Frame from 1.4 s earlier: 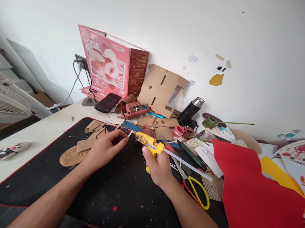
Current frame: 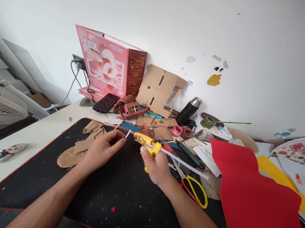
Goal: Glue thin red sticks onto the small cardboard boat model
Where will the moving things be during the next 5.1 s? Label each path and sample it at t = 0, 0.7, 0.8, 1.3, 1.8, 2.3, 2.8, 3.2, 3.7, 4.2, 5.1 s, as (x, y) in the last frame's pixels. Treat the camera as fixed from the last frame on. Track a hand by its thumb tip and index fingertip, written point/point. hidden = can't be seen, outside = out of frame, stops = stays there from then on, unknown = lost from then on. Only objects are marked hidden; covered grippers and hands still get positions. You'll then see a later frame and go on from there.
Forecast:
yellow hot glue gun: (149, 144) (118, 154) (116, 150) (108, 167) (123, 174) stops
thin red and white stick: (128, 134) (101, 127) (100, 128) (102, 133) (135, 141) (157, 145) (158, 148) (159, 147) (158, 143) (140, 123) (155, 134)
left hand: (127, 138)/(124, 142) (102, 134)/(97, 141) (100, 136)/(96, 144) (99, 142)/(97, 149) (135, 150)/(127, 155) (157, 151)/(148, 158) (163, 152)/(153, 158) (162, 155)/(158, 158) (158, 144)/(150, 152) (142, 125)/(135, 131) (160, 141)/(151, 148)
right hand: (142, 147)/(141, 154) (120, 159)/(125, 155) (119, 155)/(124, 153) (111, 173)/(118, 165) (139, 145)/(140, 145) (160, 148)/(157, 147) (164, 146)/(159, 147) (165, 145)/(160, 145) (164, 147)/(160, 147) (173, 140)/(169, 150) (165, 147)/(163, 158)

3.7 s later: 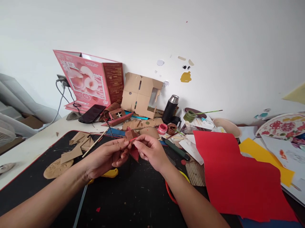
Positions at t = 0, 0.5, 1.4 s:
thin red and white stick: (132, 141) (113, 125) (127, 133)
left hand: (131, 141)/(127, 150) (115, 126)/(110, 133) (130, 137)/(125, 146)
right hand: (134, 142)/(136, 144) (143, 135)/(145, 145) (134, 142)/(139, 153)

